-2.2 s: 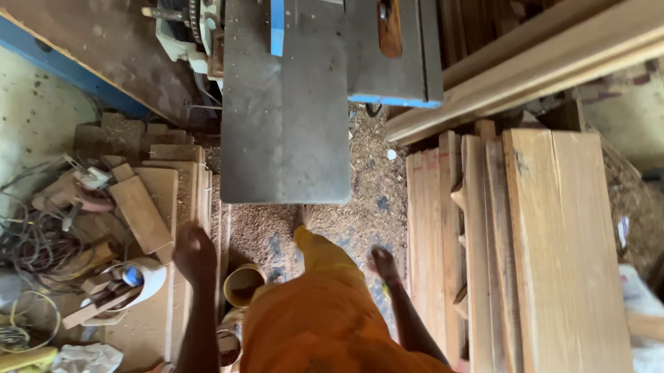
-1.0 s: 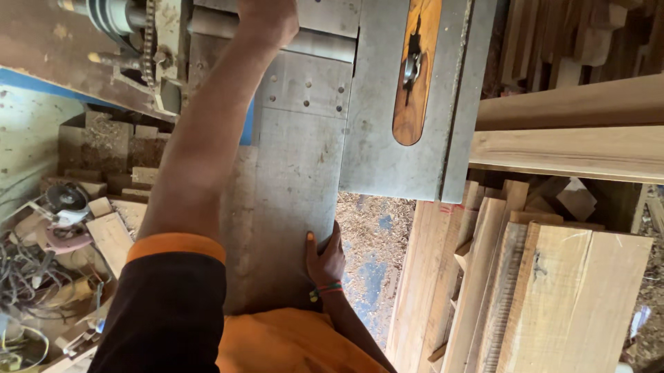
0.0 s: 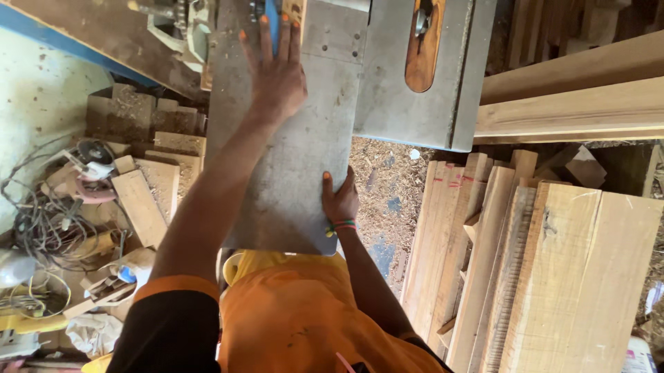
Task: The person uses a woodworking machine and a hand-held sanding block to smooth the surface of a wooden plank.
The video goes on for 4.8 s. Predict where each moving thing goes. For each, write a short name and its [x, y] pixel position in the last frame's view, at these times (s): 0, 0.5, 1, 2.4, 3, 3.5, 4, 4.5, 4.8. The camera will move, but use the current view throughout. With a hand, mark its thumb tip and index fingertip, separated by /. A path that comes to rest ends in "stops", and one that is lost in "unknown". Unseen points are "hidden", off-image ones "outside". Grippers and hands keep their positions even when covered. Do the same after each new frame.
long planed wooden plank: [294, 15] [297, 61] [299, 136] [273, 295] [266, 347] outside outside outside outside
left hand: [301, 72]/[292, 26] [296, 146]/[285, 106] [286, 223]/[283, 184] outside outside outside outside outside outside
right hand: [326, 174]/[349, 164] [338, 182]/[351, 179] [351, 283]/[345, 278] outside outside outside outside outside outside

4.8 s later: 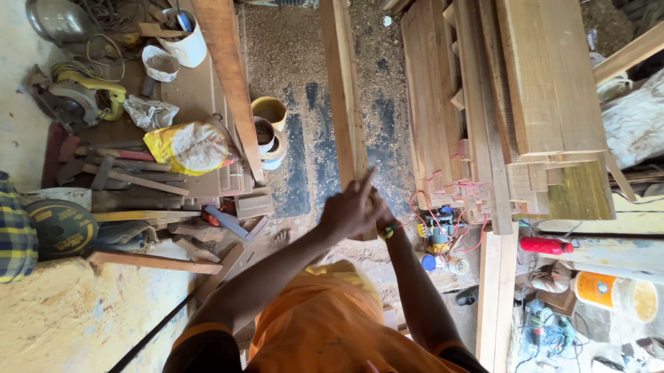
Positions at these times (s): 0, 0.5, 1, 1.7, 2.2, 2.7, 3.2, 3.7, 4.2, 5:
long planed wooden plank: [344, 114] [345, 151] [349, 201] [373, 244] [381, 115] [381, 45] [393, 5] outside stops
left hand: [381, 205]/[369, 165] [366, 168]/[328, 152] [374, 246]/[345, 218] [405, 348]/[372, 300] [309, 267]/[306, 261] [256, 239]/[246, 240] [287, 190]/[275, 191] [335, 122]/[319, 120] [317, 101]/[304, 104] [323, 71]/[312, 76]
right hand: [362, 190]/[354, 183] [374, 246]/[361, 237] [383, 322]/[371, 302] outside [408, 202]/[388, 202] [404, 81]/[384, 89] [439, 55]/[419, 59] [424, 148]/[419, 160] [416, 102]/[412, 112] [422, 95]/[419, 105]

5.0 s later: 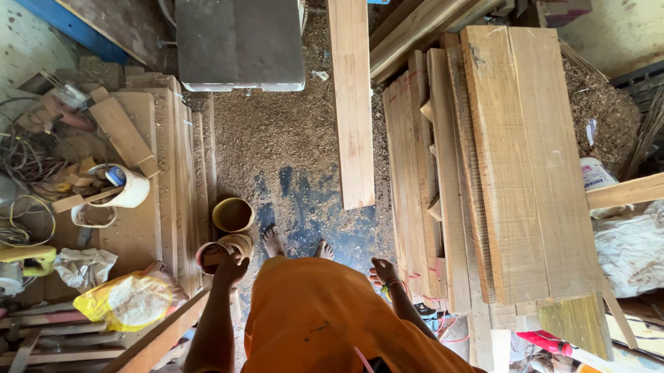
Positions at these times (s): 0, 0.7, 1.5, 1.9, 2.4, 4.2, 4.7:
left hand: [252, 253]/[244, 249] [257, 273]/[246, 269] [255, 270]/[244, 264] [256, 267]/[245, 262] [242, 254]/[236, 252] unknown
right hand: [370, 254]/[369, 257] [370, 253]/[369, 254] [369, 251]/[369, 253] [370, 248]/[370, 250] [361, 243]/[363, 246] [267, 29]/[295, 22] [265, 31]/[293, 25]

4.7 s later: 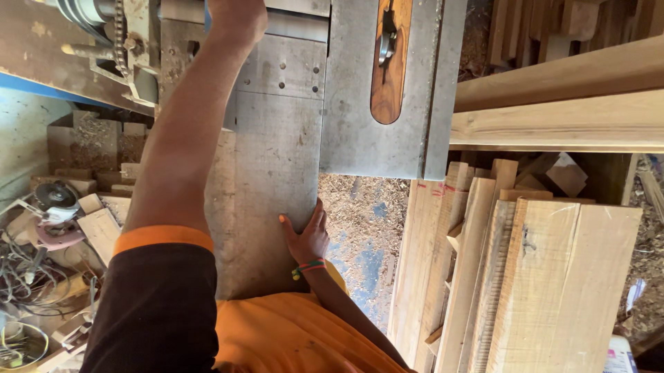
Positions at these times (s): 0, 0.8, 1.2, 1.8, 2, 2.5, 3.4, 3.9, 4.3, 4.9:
long planed wooden plank: hidden [250, 24] [240, 35] [266, 59] [274, 83] [281, 144] [249, 242] [252, 281] [265, 312] [261, 371]
left hand: [253, 18]/[246, 15] [245, 72]/[242, 21] [241, 123]/[235, 72] [256, 198]/[247, 157] [257, 228]/[248, 193] [254, 299]/[253, 270] outside outside outside outside
right hand: [282, 218]/[321, 199] [280, 215]/[319, 197] [278, 215]/[318, 196] [302, 218]/[323, 205] [312, 240]/[321, 234] [322, 296]/[321, 290] outside outside outside outside

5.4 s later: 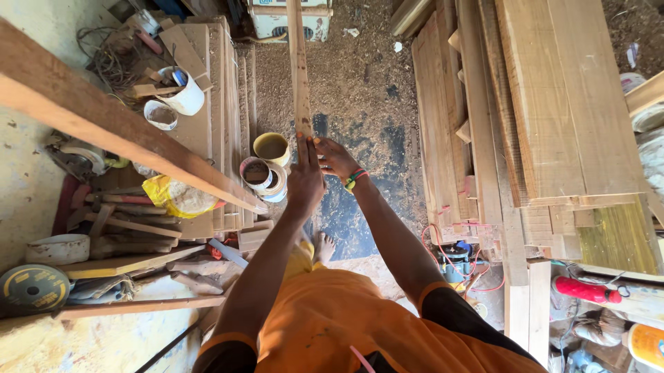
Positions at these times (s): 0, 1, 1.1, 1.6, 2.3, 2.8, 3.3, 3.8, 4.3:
long planed wooden plank: [300, 81] [286, 135] [288, 147] [291, 188] [296, 278] [302, 287] [314, 312] [346, 300] [351, 90]
left hand: [313, 174]/[305, 140] [311, 251]/[306, 225] [314, 265]/[305, 235] [323, 330]/[313, 290] outside [305, 316]/[276, 268] [323, 355]/[303, 306] outside/[326, 333] [239, 267]/[239, 260]
right hand: [318, 142]/[313, 142] [315, 203]/[306, 206] [317, 212]/[307, 215] [318, 265]/[311, 258] [322, 352]/[312, 328] outside/[320, 359] outside outside [375, 160]/[365, 151]

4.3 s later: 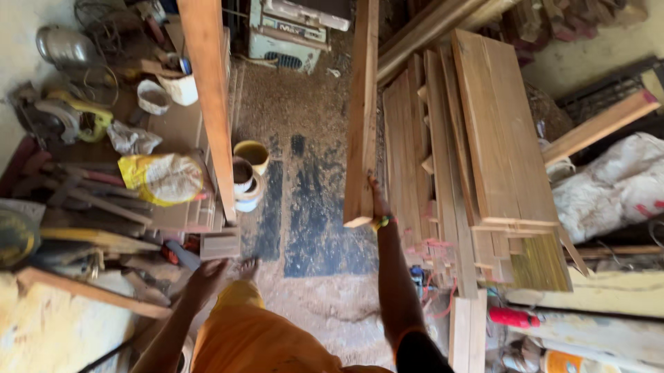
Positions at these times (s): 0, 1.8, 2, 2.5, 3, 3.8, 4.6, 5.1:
long planed wooden plank: [362, 114] [358, 94] stops
thin reddish-brown wooden stick: [93, 293] [76, 341] [81, 347] [139, 291] [260, 268] [293, 139] [294, 135] hidden
left hand: [230, 260]/[227, 256] [33, 349]/[17, 347] [50, 356]/[36, 358] [86, 324]/[79, 335] [219, 298]/[214, 286] [291, 170]/[280, 163] [292, 145]/[286, 147] [302, 115]/[296, 118]
right hand: [375, 172]/[364, 167] [339, 276]/[340, 278] [342, 281]/[345, 286] [327, 240]/[325, 239] [269, 232]/[272, 244] [283, 93]/[284, 98] [288, 85]/[292, 92] [315, 79]/[315, 86]

